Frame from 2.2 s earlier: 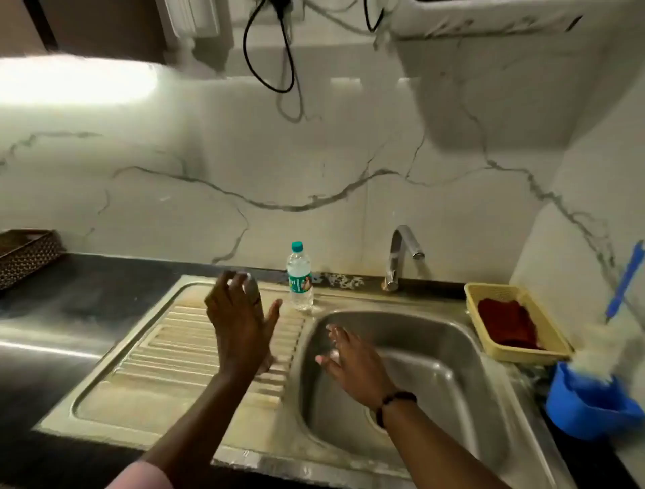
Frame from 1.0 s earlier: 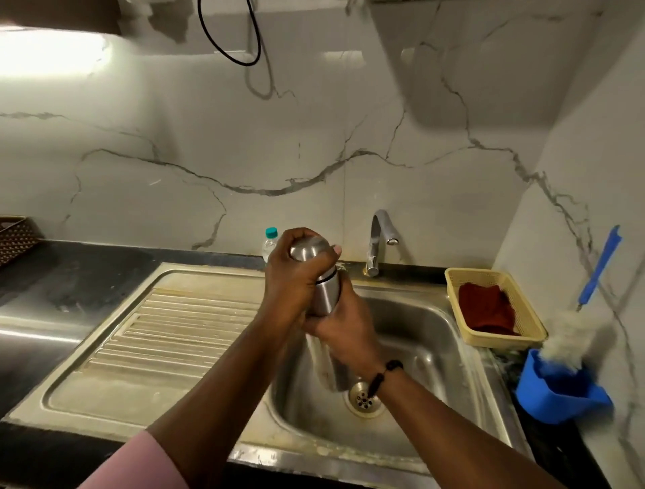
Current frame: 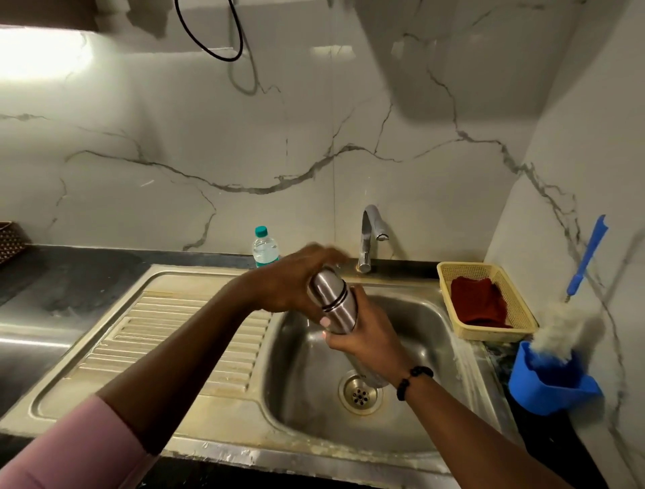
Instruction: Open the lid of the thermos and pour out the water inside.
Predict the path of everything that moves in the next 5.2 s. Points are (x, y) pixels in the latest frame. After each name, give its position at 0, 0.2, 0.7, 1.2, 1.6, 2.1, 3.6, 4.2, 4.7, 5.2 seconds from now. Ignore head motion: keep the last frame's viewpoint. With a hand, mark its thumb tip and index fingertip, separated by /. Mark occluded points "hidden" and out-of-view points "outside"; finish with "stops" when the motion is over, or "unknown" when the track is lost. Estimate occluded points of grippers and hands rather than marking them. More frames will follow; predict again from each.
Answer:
stainless steel thermos body: (352, 335) (350, 343) (343, 351) (318, 361) (317, 362) (335, 346) (363, 355) (354, 358) (339, 368) (319, 369)
steel cup lid with black lining: (326, 286) (320, 291) (259, 305) (223, 409) stops
black thermos stopper: hidden hidden (320, 296) (295, 305) (292, 306) (307, 281) (335, 302) (309, 290) (214, 349) (178, 402)
left hand: (335, 319)/(344, 260) (343, 296)/(327, 276) (276, 307)/(277, 278) (234, 441)/(215, 420) (262, 340)/(237, 298) (334, 267)/(318, 268) (343, 338)/(347, 282) (331, 295)/(313, 283) (241, 364)/(221, 334) (191, 427)/(179, 393)
right hand: (322, 334)/(334, 294) (319, 344)/(330, 300) (317, 351)/(328, 310) (292, 364)/(305, 324) (290, 365)/(299, 317) (304, 347)/(320, 304) (331, 355)/(340, 311) (326, 363)/(333, 316) (314, 372)/(321, 326) (297, 379)/(305, 332)

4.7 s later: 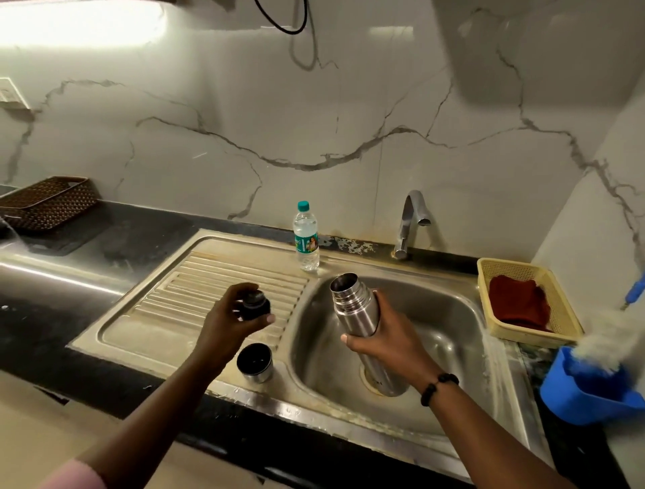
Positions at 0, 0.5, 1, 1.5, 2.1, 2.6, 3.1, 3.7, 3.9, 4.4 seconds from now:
stainless steel thermos body: (367, 337) (349, 337) (356, 336) (414, 343) (446, 302) (456, 291) (433, 287) (426, 276) (418, 274) (397, 317)
black thermos stopper: (253, 305) (215, 351) stops
left hand: (275, 323)/(260, 293) (224, 374)/(217, 343) (280, 362)/(284, 348) (335, 426)/(335, 395) (340, 429)/(334, 399) (389, 318)/(395, 326) (392, 270)/(404, 278) (371, 278)/(385, 292) (363, 279)/(379, 294) (396, 293)/(374, 284)
right hand: (342, 339)/(353, 298) (325, 343)/(337, 302) (330, 342)/(340, 298) (380, 349)/(380, 303) (429, 326)/(415, 277) (437, 314)/(418, 260) (420, 310)/(399, 256) (437, 293)/(421, 246) (434, 291)/(420, 245) (408, 369)/(417, 320)

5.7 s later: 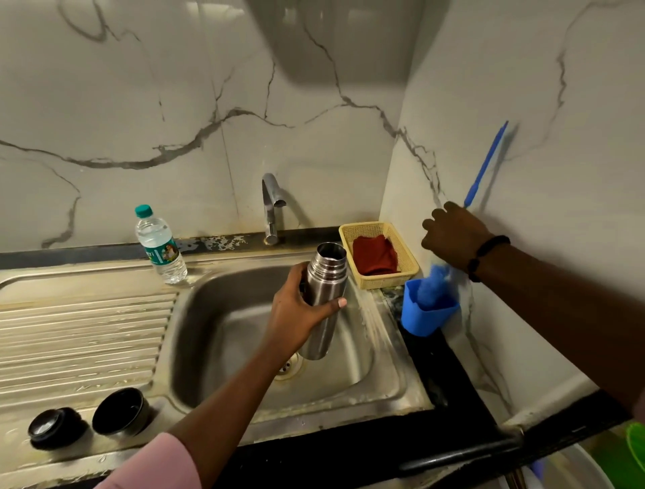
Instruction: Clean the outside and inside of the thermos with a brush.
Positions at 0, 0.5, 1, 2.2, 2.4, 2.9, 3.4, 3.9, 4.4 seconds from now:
stainless steel thermos body: (321, 302) (292, 293) (259, 284) (231, 280) (219, 267) (217, 275) (226, 258) (239, 252) (227, 240)
blue and white bottle brush: (456, 234) (421, 194) (315, 251) (325, 218) (319, 242) (300, 214) (276, 225) (273, 209) (267, 201)
left hand: (344, 304)/(319, 267) (314, 283)/(285, 251) (269, 258)/(238, 237) (278, 277)/(252, 233) (259, 262)/(226, 234) (263, 271)/(237, 231) (249, 249)/(209, 218) (245, 226)/(209, 202) (226, 203)/(200, 190)
right hand: (445, 233)/(436, 238) (384, 200)/(383, 178) (306, 257)/(311, 239) (312, 235)/(319, 212) (317, 265)/(320, 245) (288, 230)/(299, 205) (281, 234)/(279, 233) (283, 234)/(280, 220) (294, 230)/(290, 203)

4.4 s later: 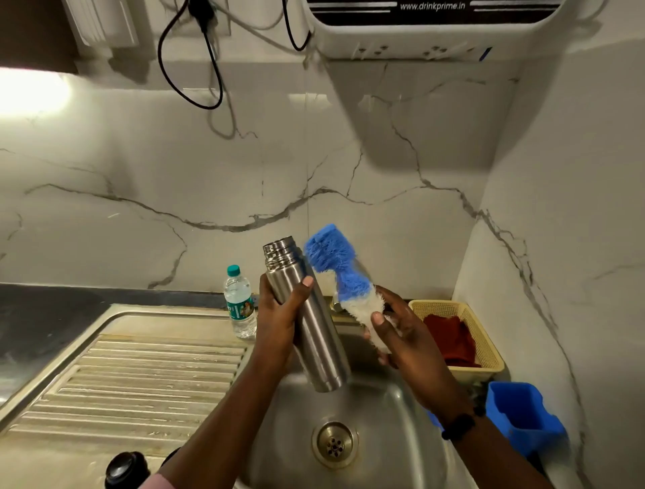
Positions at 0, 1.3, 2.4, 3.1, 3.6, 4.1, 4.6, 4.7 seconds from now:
stainless steel thermos body: (308, 317) (308, 325) hidden (301, 323) (296, 313) (299, 314) (310, 315) (310, 311)
blue and white bottle brush: (375, 318) (371, 311) (360, 327) (349, 298) (357, 297) (344, 294) (358, 286) (357, 285)
left hand: (313, 282)/(291, 267) (297, 281)/(301, 282) unknown
right hand: (373, 315)/(371, 286) (365, 305)/(360, 298) (348, 333)/(347, 314) (337, 296)/(341, 279) (355, 295)/(347, 283) (342, 286)/(342, 281) (351, 285)/(349, 285) (351, 283)/(348, 281)

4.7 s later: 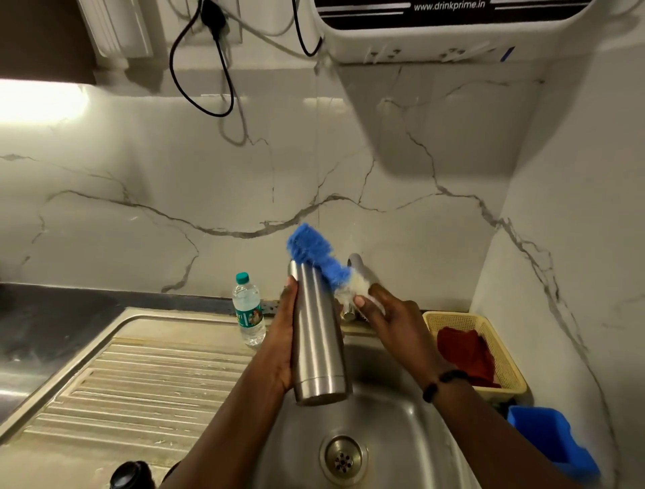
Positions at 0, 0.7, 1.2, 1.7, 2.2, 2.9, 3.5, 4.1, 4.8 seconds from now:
stainless steel thermos body: (316, 326) (292, 315) (309, 318) (307, 313) (294, 306) (319, 318) (318, 318) (311, 324) (287, 333)
blue and white bottle brush: (367, 299) (369, 312) (369, 308) (371, 319) (362, 325) (388, 288) (382, 299) (377, 324) (357, 338)
left hand: (308, 285)/(336, 309) (281, 294)/(307, 306) (299, 283)/(324, 306) (291, 287)/(311, 305) (276, 278)/(310, 293) (311, 295)/(343, 310) (313, 291)/(332, 307) (297, 303)/(322, 319) (275, 310)/(296, 316)
right hand: (360, 298)/(358, 295) (364, 320)/(361, 308) (362, 310)/(359, 304) (359, 325)/(356, 315) (353, 331)/(349, 318) (376, 291)/(376, 289) (374, 306)/(370, 304) (367, 331)/(361, 317) (353, 344)/(352, 327)

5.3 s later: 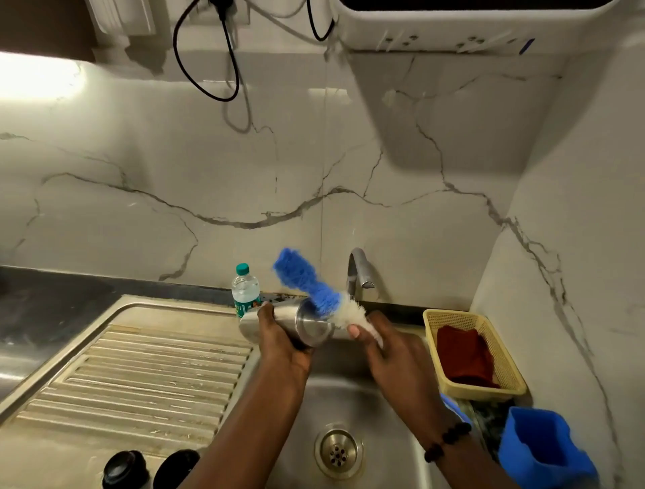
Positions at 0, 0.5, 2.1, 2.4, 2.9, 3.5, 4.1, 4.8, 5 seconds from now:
stainless steel thermos body: (285, 322) (266, 320) (292, 307) (293, 302) (284, 315) (277, 320) (290, 322) (316, 301) (296, 310)
blue and white bottle brush: (361, 325) (339, 338) (387, 372) (417, 348) (424, 289) (420, 313) (396, 315) (397, 330) (379, 347)
left hand: (271, 298)/(292, 305) (275, 299)/(287, 306) (267, 292)/(295, 298) (296, 292)/(301, 299) (295, 346)/(274, 297) (290, 350)/(281, 298) (302, 354)/(301, 301) (298, 311)/(256, 287) (299, 283)/(290, 295)
right hand: (353, 333)/(355, 312) (331, 340)/(336, 312) (374, 375)/(374, 355) (406, 348)/(401, 345) (421, 296)/(422, 291) (406, 294)/(430, 313) (384, 331)/(393, 306) (386, 325)/(386, 311) (360, 345)/(365, 312)

